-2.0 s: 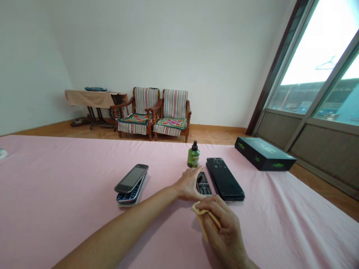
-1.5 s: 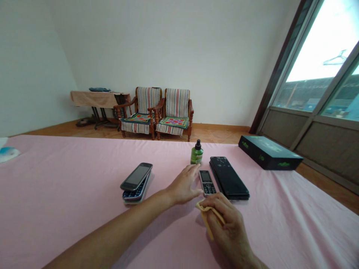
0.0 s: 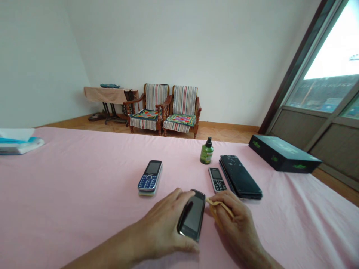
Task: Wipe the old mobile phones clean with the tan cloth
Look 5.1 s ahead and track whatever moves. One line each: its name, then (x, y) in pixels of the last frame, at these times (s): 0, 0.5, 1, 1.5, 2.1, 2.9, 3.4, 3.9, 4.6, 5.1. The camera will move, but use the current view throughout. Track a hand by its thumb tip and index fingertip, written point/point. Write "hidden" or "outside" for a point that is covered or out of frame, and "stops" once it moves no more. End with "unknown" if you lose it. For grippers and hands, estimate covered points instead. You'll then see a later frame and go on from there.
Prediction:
dark touchscreen phone: (192, 215) (197, 215) (197, 219) (198, 221) (201, 224) (199, 216) (199, 217) (199, 213) stops
tan cloth: (217, 208) (210, 192) (200, 204) (203, 197) (195, 197) (193, 194) (198, 210) (196, 194) (194, 199) (192, 194)
left hand: (201, 257)/(200, 197) (193, 257)/(201, 187) (200, 254)/(199, 187) (200, 267)/(200, 181) (201, 259)/(196, 200) (198, 244)/(201, 240) (201, 243)/(201, 241) (197, 233)/(198, 236) (201, 234)/(198, 238) (203, 234)/(199, 237)
right hand: (218, 205)/(210, 206) (209, 188)/(203, 186) (206, 210)/(194, 211) (207, 200)/(196, 202) (204, 202)/(193, 201) (199, 196)/(190, 198) (196, 212)/(199, 224) (197, 192)/(191, 199) (194, 198)/(190, 206) (192, 193)/(190, 203)

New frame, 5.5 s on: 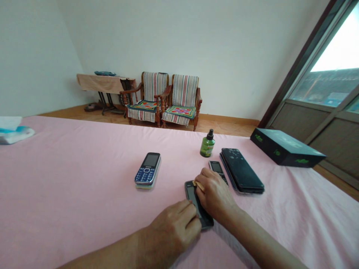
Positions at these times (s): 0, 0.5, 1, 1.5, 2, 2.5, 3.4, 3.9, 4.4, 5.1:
tan cloth: (199, 185) (203, 187) (212, 213) (213, 214) (212, 213) (212, 212) (206, 193) (204, 187) (219, 230) (210, 199)
left hand: (202, 227)/(196, 234) (198, 230)/(195, 235) (201, 227)/(197, 227) (195, 223)/(194, 183) (197, 239)/(196, 184) (199, 237)/(196, 195) (203, 241)/(198, 203) (191, 212)/(198, 205) (191, 214)/(195, 210) (193, 215)/(196, 209)
right hand: (199, 185)/(197, 192) (205, 188)/(197, 190) (211, 215)/(204, 220) (211, 216)/(202, 217) (211, 214)/(203, 216) (211, 214)/(203, 216) (206, 194)/(198, 198) (204, 188)/(196, 189) (217, 231)/(207, 238) (208, 199)/(199, 202)

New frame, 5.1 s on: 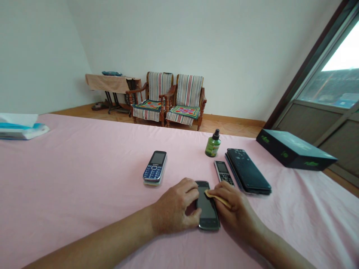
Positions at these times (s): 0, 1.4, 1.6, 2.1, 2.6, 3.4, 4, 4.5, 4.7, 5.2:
tan cloth: (217, 197) (214, 202) (218, 219) (214, 219) (202, 223) (204, 229) (226, 210) (223, 212) (223, 218) (225, 204)
left hand: (199, 212)/(203, 206) (199, 211)/(202, 207) (199, 211)/(203, 206) (207, 233)/(205, 204) (208, 247)/(203, 207) (209, 246)/(204, 206) (202, 218)/(205, 190) (200, 214)/(204, 190) (200, 216)/(204, 191) (203, 224)/(203, 196)
right hand: (214, 197)/(205, 199) (219, 200)/(215, 211) (223, 215)/(218, 229) (225, 222)/(217, 232) (213, 228)/(202, 233) (217, 239)/(210, 247) (224, 209)/(217, 214) (224, 213)/(215, 217) (224, 219)/(215, 221) (225, 206)/(216, 208)

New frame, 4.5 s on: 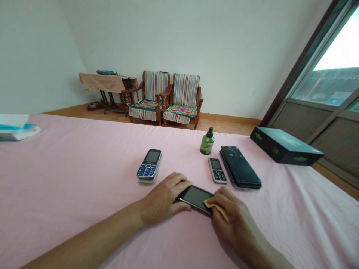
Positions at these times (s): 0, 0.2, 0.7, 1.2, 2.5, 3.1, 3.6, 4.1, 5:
dark touchscreen phone: (197, 199) (197, 198) (198, 202) (196, 203) (188, 205) (192, 192) stops
tan cloth: (215, 207) (215, 213) (217, 200) (217, 203) (191, 197) (208, 196) (209, 195) (196, 178) (189, 192)
left hand: (193, 210)/(197, 187) (194, 212)/(197, 188) (195, 219)/(197, 192) (194, 224)/(190, 201) (190, 220)/(188, 201) (190, 199)/(193, 181) (191, 213)/(192, 204) (192, 213)/(190, 214) (195, 215)/(188, 213)
right hand: (216, 209)/(207, 212) (216, 214)/(207, 216) (217, 202)/(208, 203) (217, 202)/(209, 205) (199, 200)/(191, 204) (210, 196)/(203, 199) (209, 196)/(202, 199) (200, 178)/(194, 181) (191, 192)/(188, 202)

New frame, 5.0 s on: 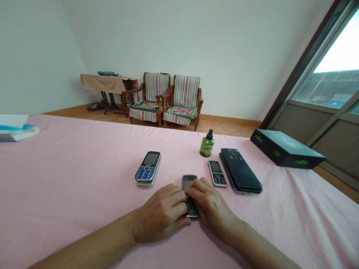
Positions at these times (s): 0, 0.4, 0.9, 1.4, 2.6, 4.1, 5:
dark touchscreen phone: (190, 197) (191, 192) (192, 196) (193, 198) (193, 195) (193, 190) (197, 192)
tan cloth: (187, 196) (186, 212) (193, 176) (196, 189) (190, 175) (209, 218) (219, 196)
left hand: (193, 220)/(186, 218) (192, 219)/(187, 206) (193, 223)/(191, 208) (193, 225)/(189, 208) (194, 220)/(190, 205) (192, 219)/(194, 204) (185, 199)/(191, 190)
right hand: (190, 197)/(187, 207) (197, 216)/(185, 222) (198, 176)/(190, 178) (201, 192)/(190, 194) (193, 176)/(185, 177) (202, 204)/(195, 205) (217, 184)/(210, 181)

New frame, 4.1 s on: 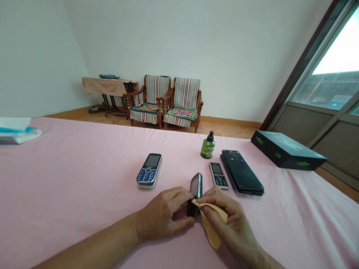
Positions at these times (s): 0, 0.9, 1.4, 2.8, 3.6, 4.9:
dark touchscreen phone: (195, 192) (199, 194) (200, 192) (194, 193) (186, 194) (188, 190)
tan cloth: (211, 220) (221, 197) (194, 191) (209, 194) (190, 194) (189, 190)
left hand: (194, 222)/(196, 206) (187, 201)/(193, 192) (189, 202)/(197, 193) (187, 196)/(194, 190) (192, 199)/(194, 193) (191, 197)/(192, 193)
right hand: (204, 206)/(197, 207) (219, 185)/(212, 183) (196, 205)/(183, 195) (209, 193)/(200, 192) (197, 198)/(187, 197) (195, 200)/(184, 191)

